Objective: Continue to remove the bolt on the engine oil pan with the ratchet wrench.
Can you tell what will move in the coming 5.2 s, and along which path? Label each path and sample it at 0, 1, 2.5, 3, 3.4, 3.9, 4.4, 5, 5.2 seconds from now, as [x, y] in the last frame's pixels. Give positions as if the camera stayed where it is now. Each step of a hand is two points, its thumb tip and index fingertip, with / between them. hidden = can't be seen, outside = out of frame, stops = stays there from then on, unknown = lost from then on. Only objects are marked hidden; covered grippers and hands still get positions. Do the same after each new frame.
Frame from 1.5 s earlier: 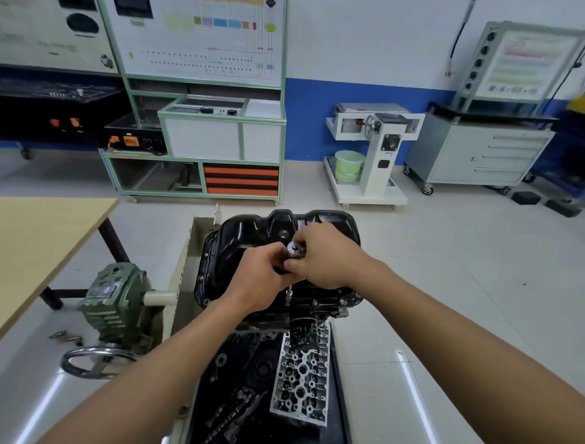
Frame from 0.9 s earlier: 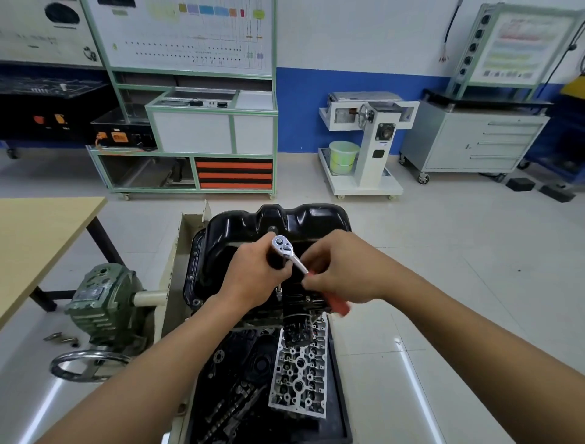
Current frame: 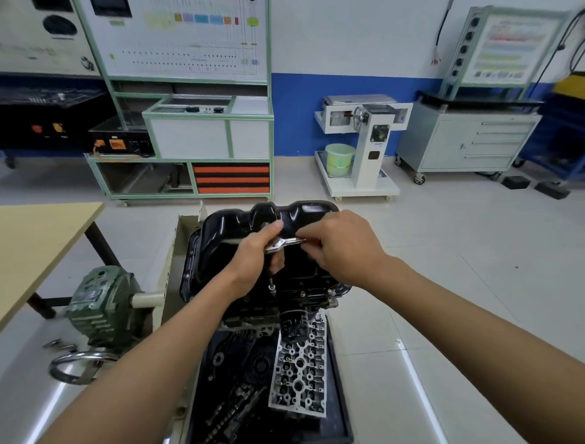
red-handled ratchet wrench with socket extension: [294, 241] [288, 227] [298, 232] [284, 264] [302, 237] [292, 219] [280, 272] [305, 240] [295, 227]
left hand: [282, 223]/[276, 263] [286, 212]/[279, 254] [290, 223]/[283, 263] [271, 212]/[280, 248] [282, 220]/[280, 258] [302, 229]/[282, 263] [298, 219]/[284, 255] [289, 222]/[284, 252] [287, 225]/[285, 261]
right hand: [300, 240]/[299, 242] [309, 222]/[283, 208] [308, 226]/[299, 221] [273, 286]/[303, 296] [312, 240]/[311, 238] [306, 211]/[294, 212] [259, 283]/[301, 293] [312, 243]/[333, 239] [304, 220]/[308, 217]

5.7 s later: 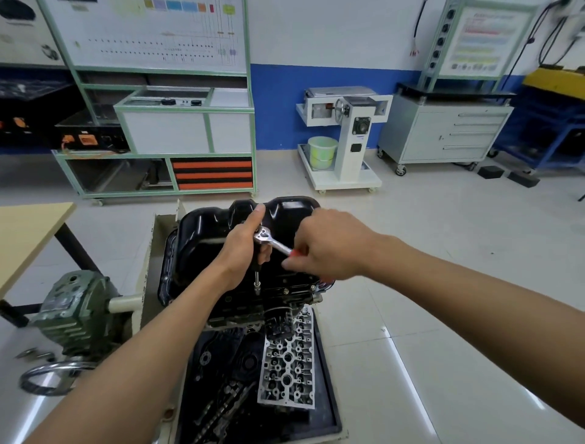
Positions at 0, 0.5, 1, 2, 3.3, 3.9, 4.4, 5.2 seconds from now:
red-handled ratchet wrench with socket extension: [285, 249] [277, 266] [277, 224] [260, 276] [283, 251] [278, 248] [280, 221] [264, 257]
left hand: [265, 205]/[263, 248] [270, 221]/[265, 255] [277, 220]/[268, 262] [268, 220]/[262, 260] [272, 205]/[267, 246] [254, 229]/[257, 260] [275, 225]/[270, 255] [249, 220]/[250, 252]
right hand: [283, 257]/[313, 258] [269, 282]/[304, 279] [289, 211]/[292, 216] [243, 290]/[278, 287] [274, 260]/[307, 267] [293, 245]/[300, 247] [283, 210]/[289, 214] [267, 265]/[282, 274]

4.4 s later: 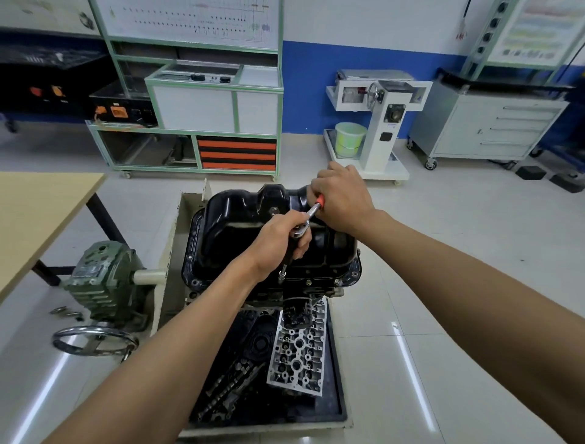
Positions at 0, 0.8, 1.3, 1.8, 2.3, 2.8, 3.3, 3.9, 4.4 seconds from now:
red-handled ratchet wrench with socket extension: [313, 211] [294, 247] [314, 242] [309, 210] [314, 219] [303, 252] [305, 253] [315, 213] [315, 214]
left hand: [307, 214]/[300, 246] [281, 207]/[279, 241] [295, 209]/[292, 242] [301, 202]/[298, 252] [301, 206]/[291, 253] [297, 198]/[288, 242] [293, 210]/[295, 248] [296, 210]/[297, 244] [294, 207]/[296, 239]
right hand: [315, 199]/[322, 204] [296, 256]/[312, 268] [325, 244]/[341, 262] [324, 195]/[321, 199] [329, 214]/[331, 212] [290, 283]/[310, 296] [287, 288]/[315, 289] [337, 199]/[333, 201] [326, 208]/[331, 210]

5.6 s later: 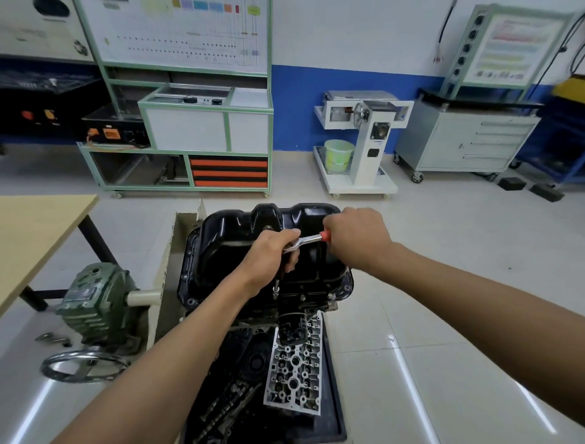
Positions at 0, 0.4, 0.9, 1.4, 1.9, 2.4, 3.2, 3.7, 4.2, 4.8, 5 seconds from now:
red-handled ratchet wrench with socket extension: [313, 239] [293, 222] [315, 261] [308, 273] [300, 228] [297, 232] [304, 254] [290, 221] [300, 271] [316, 247] [308, 234]
left hand: [299, 229]/[293, 264] [302, 220]/[286, 263] [302, 225]/[292, 263] [300, 231]/[293, 267] [290, 226]/[294, 266] [280, 227]/[279, 262] [279, 227]/[287, 260] [289, 220]/[287, 269] [301, 216]/[294, 261] [288, 236]/[290, 270] [294, 230]/[292, 265]
right hand: [330, 230]/[332, 234] [298, 199]/[297, 201] [322, 282]/[344, 288] [304, 307]/[333, 307] [319, 208]/[316, 208] [314, 221]/[314, 220] [322, 274]/[327, 277] [291, 194]/[287, 193] [276, 317]/[302, 325] [336, 246]/[342, 245] [326, 213]/[325, 212]

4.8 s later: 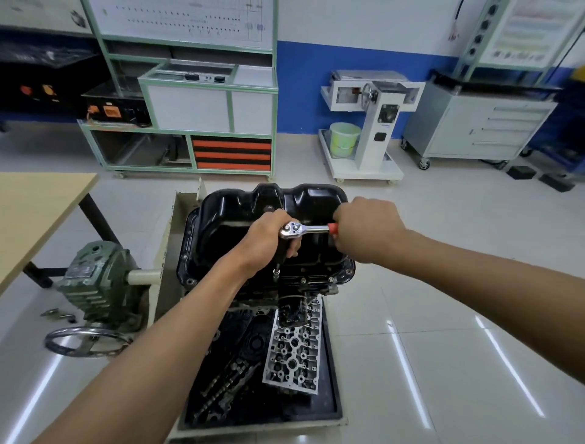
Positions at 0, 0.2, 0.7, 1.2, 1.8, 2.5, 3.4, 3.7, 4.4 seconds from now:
red-handled ratchet wrench with socket extension: [318, 229] [310, 216] [295, 205] [292, 251] [318, 223] [305, 209] [318, 220] [292, 204] [313, 221]
left hand: [289, 216]/[290, 252] [295, 211]/[292, 247] [300, 207]/[289, 245] [299, 197]/[289, 240] [295, 207]/[295, 242] [287, 194]/[289, 232] [295, 212]/[297, 246] [290, 200]/[294, 242] [287, 192]/[293, 234]
right hand: [339, 229]/[345, 228] [330, 195]/[328, 194] [301, 179]/[299, 177] [264, 288]/[282, 294] [342, 228]/[347, 223] [328, 205]/[323, 194] [341, 213]/[340, 207] [303, 174]/[297, 176] [325, 236]/[341, 236]

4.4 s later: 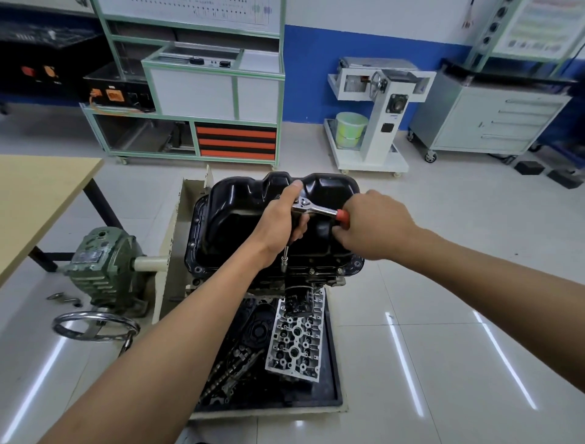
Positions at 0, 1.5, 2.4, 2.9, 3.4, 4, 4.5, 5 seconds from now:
red-handled ratchet wrench with socket extension: [326, 211] [333, 209] [325, 207] [313, 193] [317, 243] [322, 203] [321, 198] [300, 227]
left hand: [301, 181]/[306, 224] [314, 192]/[308, 229] [299, 201]/[305, 233] [319, 195]/[305, 237] [323, 185]/[311, 232] [318, 202]/[305, 237] [303, 177]/[300, 218] [296, 182]/[293, 217]
right hand: [337, 226]/[354, 227] [343, 220]/[355, 217] [355, 201]/[344, 197] [318, 170]/[314, 169] [291, 287]/[324, 295] [340, 185]/[336, 182] [339, 202]/[340, 197] [288, 273]/[316, 281]

